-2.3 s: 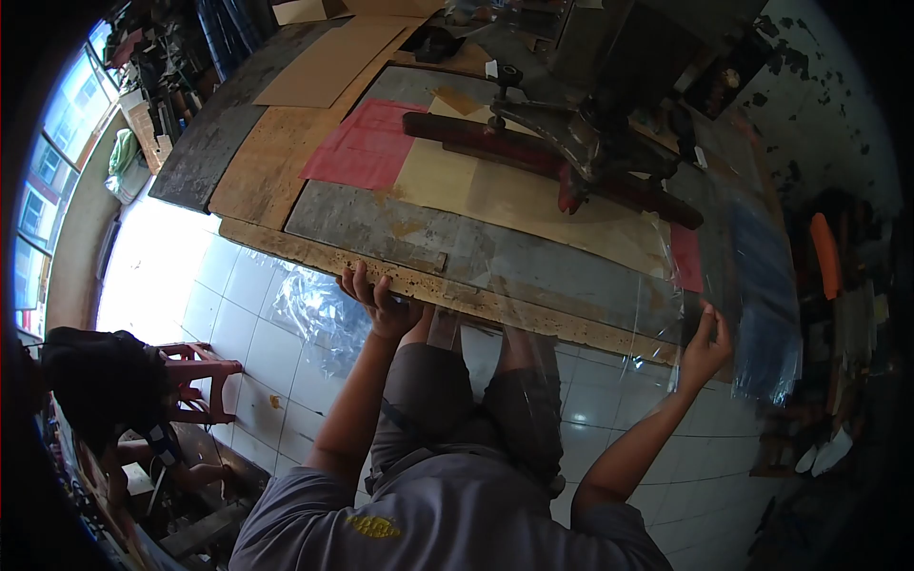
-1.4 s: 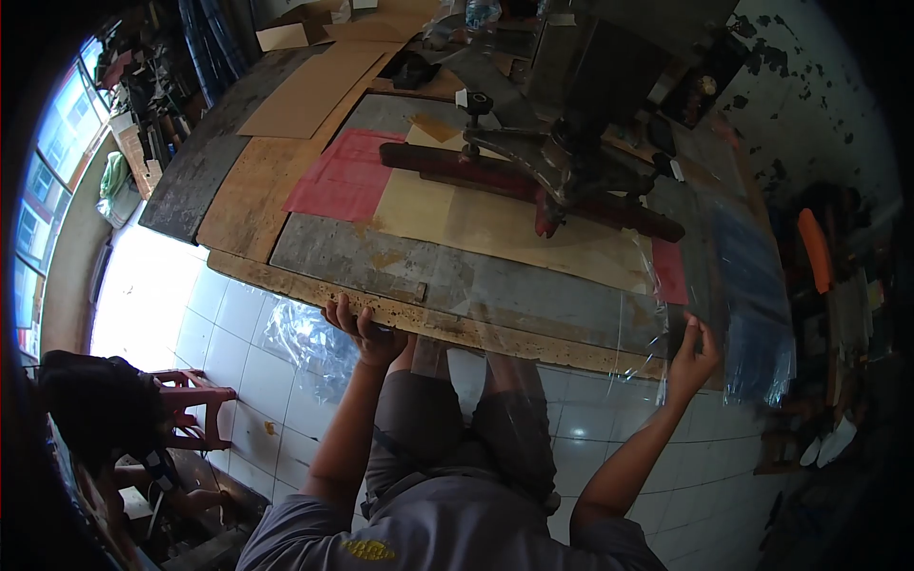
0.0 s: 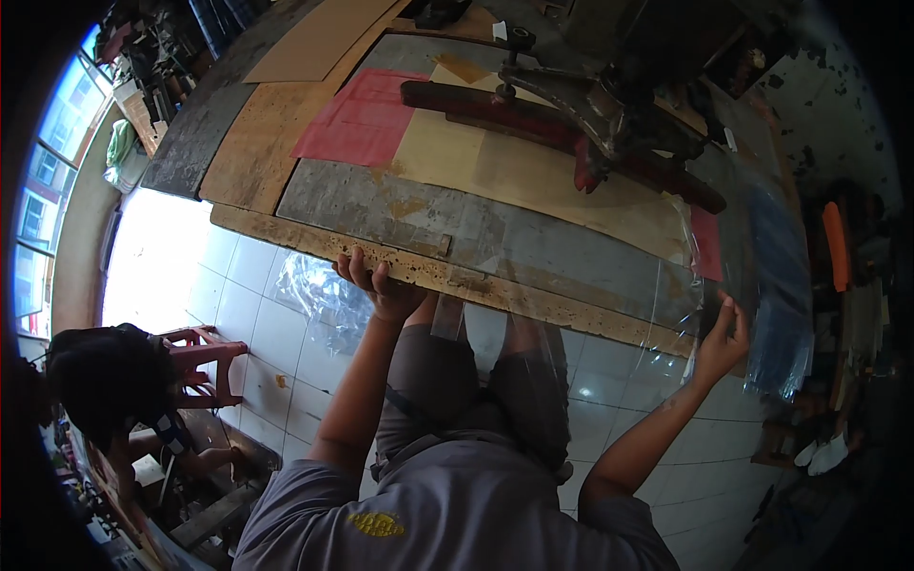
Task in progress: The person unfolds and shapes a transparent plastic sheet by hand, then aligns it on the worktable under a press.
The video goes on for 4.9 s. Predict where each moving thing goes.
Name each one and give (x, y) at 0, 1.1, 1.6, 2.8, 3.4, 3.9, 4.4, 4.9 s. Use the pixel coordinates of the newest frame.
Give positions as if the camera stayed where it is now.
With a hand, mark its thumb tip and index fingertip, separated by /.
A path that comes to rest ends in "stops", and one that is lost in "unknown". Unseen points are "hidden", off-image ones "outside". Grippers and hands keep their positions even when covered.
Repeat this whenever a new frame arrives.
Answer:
transparent plastic sheet: (600, 290) (593, 287) (592, 282) (578, 272) (572, 300) (586, 302) (606, 338) (603, 318)
left hand: (434, 265)/(384, 261) (436, 266)/(381, 261) (429, 264)/(380, 260) (492, 207)/(488, 175) (489, 212)/(486, 177) (490, 215)/(482, 177) (491, 247)/(465, 163) (473, 346)/(470, 286)
right hand: (730, 299)/(724, 294) (733, 302)/(727, 296) (733, 302)/(728, 296) (679, 253)/(685, 225) (689, 295)/(692, 268) (715, 289)/(711, 279) (728, 383)/(728, 365) (742, 346)/(738, 327)

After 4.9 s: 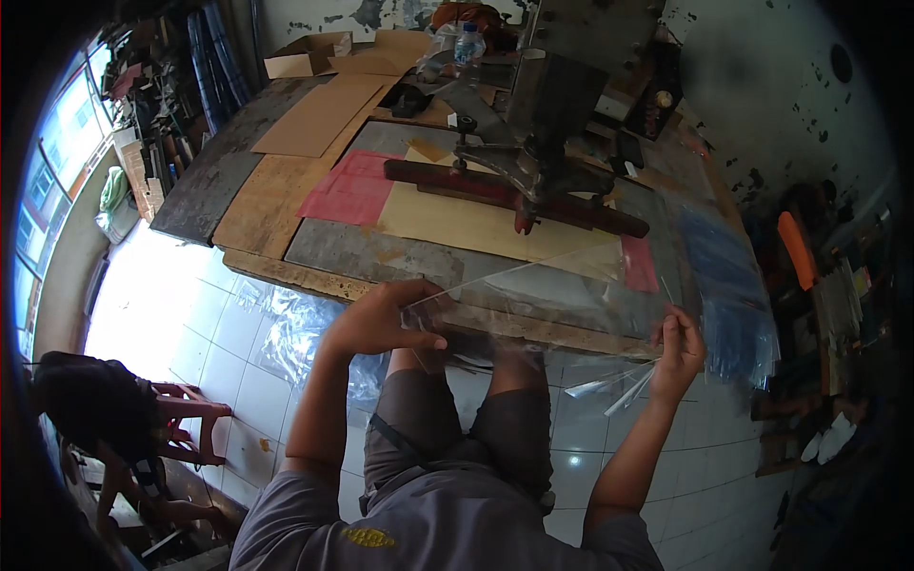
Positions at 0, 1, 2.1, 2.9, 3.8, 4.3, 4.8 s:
transparent plastic sheet: (540, 311) (497, 273) (504, 275) (445, 349) (417, 353) (406, 355) (435, 346)
left hand: (443, 341)/(438, 299) (406, 234)/(401, 217) (410, 235)/(387, 204) (479, 409)/(463, 368) (427, 467)/(426, 452) (431, 468)/(432, 446) (453, 405)/(443, 385)
right hand: (670, 318)/(664, 306) (628, 308)/(626, 304) (631, 309)/(626, 311) (505, 408)/(523, 401) (493, 395)/(495, 397) (493, 388)/(494, 394) (526, 380)/(523, 365)

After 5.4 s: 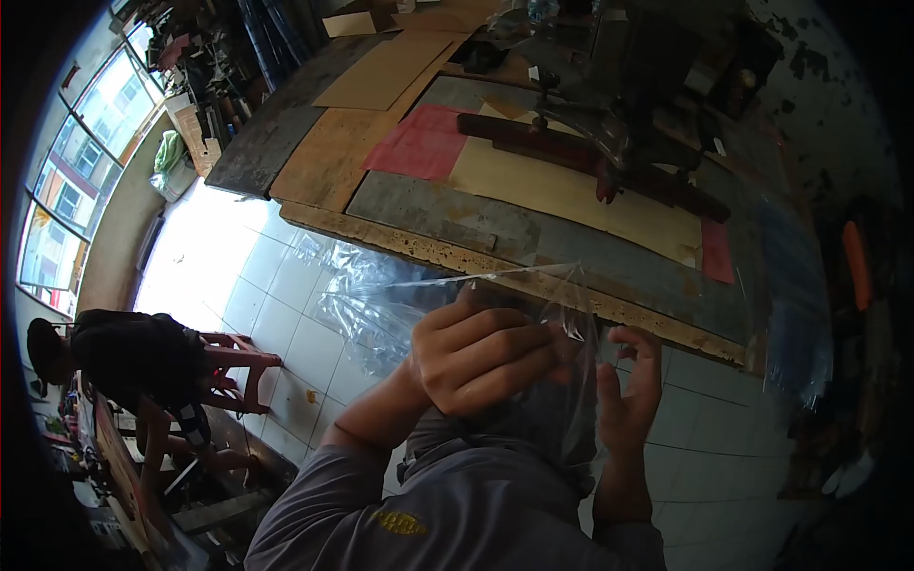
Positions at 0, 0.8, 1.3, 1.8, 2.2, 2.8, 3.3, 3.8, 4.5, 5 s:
transparent plastic sheet: (514, 335) (572, 352) (577, 353) (580, 353) (586, 352) (615, 322) (591, 310) (584, 301) (584, 299) (589, 293)
left hand: (563, 376)/(558, 351) (587, 367)/(574, 337) (567, 360)/(564, 349) (569, 356)/(569, 344) (570, 356)/(575, 344) (547, 298)/(530, 274) (524, 214)/(520, 183) (519, 208)/(519, 181) (514, 205)/(512, 178) (508, 200)/(503, 172)
right hand: (599, 368)/(620, 334) (599, 356)/(613, 334) (619, 339)/(626, 329) (624, 339)/(633, 330) (632, 341)/(641, 331) (733, 284)/(725, 277) (704, 263)/(697, 261) (699, 263)/(691, 262) (696, 264)/(694, 250) (697, 279)/(697, 269)

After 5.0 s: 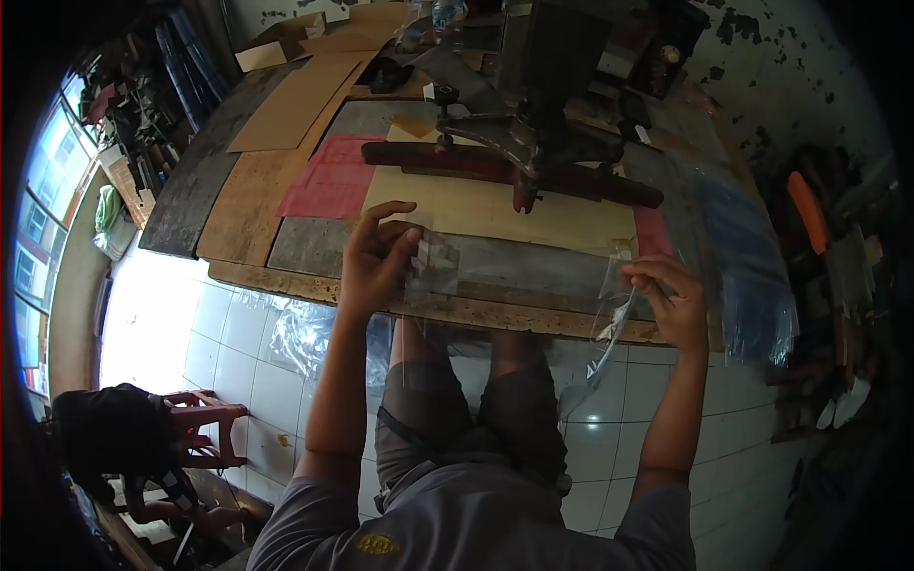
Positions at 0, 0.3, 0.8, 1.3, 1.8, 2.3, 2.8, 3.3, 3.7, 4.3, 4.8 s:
transparent plastic sheet: (514, 317) (508, 321) (511, 327) (514, 327) (513, 328) (517, 339) (521, 340) (507, 339) (488, 339) (487, 317) (500, 376)
left hand: (416, 233)/(407, 204) (412, 232)/(404, 203) (409, 234)/(401, 206) (407, 235)/(400, 206) (410, 236)/(401, 206) (420, 256)/(431, 242) (421, 263)/(436, 245) (404, 260)/(410, 253) (387, 286)/(387, 280) (378, 272)/(375, 269) (373, 305)/(371, 296)
right hand: (631, 281)/(630, 269) (623, 300)/(627, 290) (635, 303)/(640, 303) (642, 293)/(644, 289) (644, 290)/(640, 277) (652, 281)/(651, 280) (668, 287)/(666, 285) (631, 306)/(627, 303) (602, 328)/(605, 318) (585, 327)/(583, 316) (637, 340)/(626, 332)

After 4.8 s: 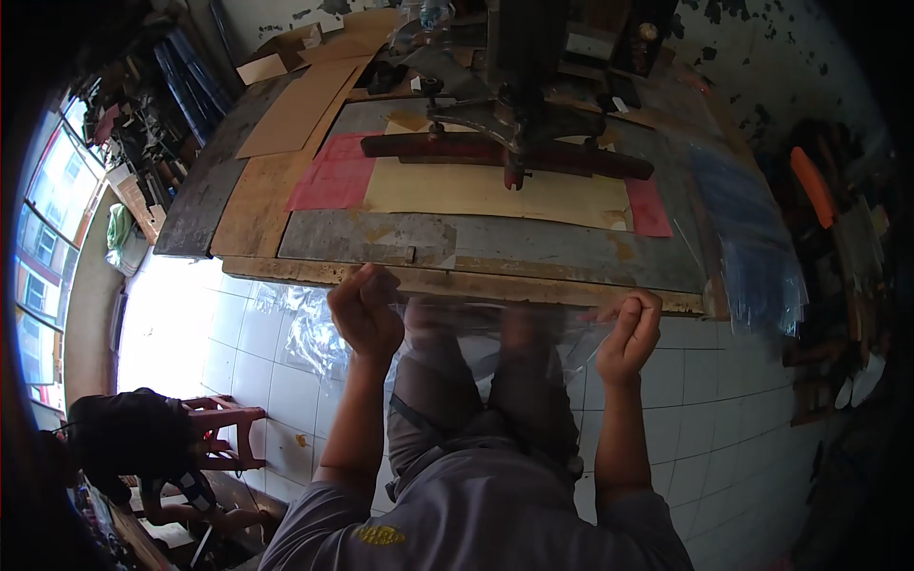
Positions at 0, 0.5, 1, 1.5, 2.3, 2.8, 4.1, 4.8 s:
transparent plastic sheet: (493, 335) (516, 306) (509, 264) (509, 257) (514, 244) (516, 237) (519, 251) (515, 244)
left hand: (371, 273)/(369, 265) (406, 229)/(408, 223) (427, 181)/(427, 175) (430, 181)/(429, 178) (430, 180)/(434, 174) (434, 177)/(437, 168) (433, 181)/(437, 174) (429, 192)/(433, 173)
right hand: (630, 299)/(619, 293) (636, 237)/(627, 243) (588, 186)/(597, 184) (586, 189)/(589, 187) (593, 189)/(590, 184) (595, 185)/(592, 179) (598, 184)/(589, 182) (596, 194)/(590, 184)

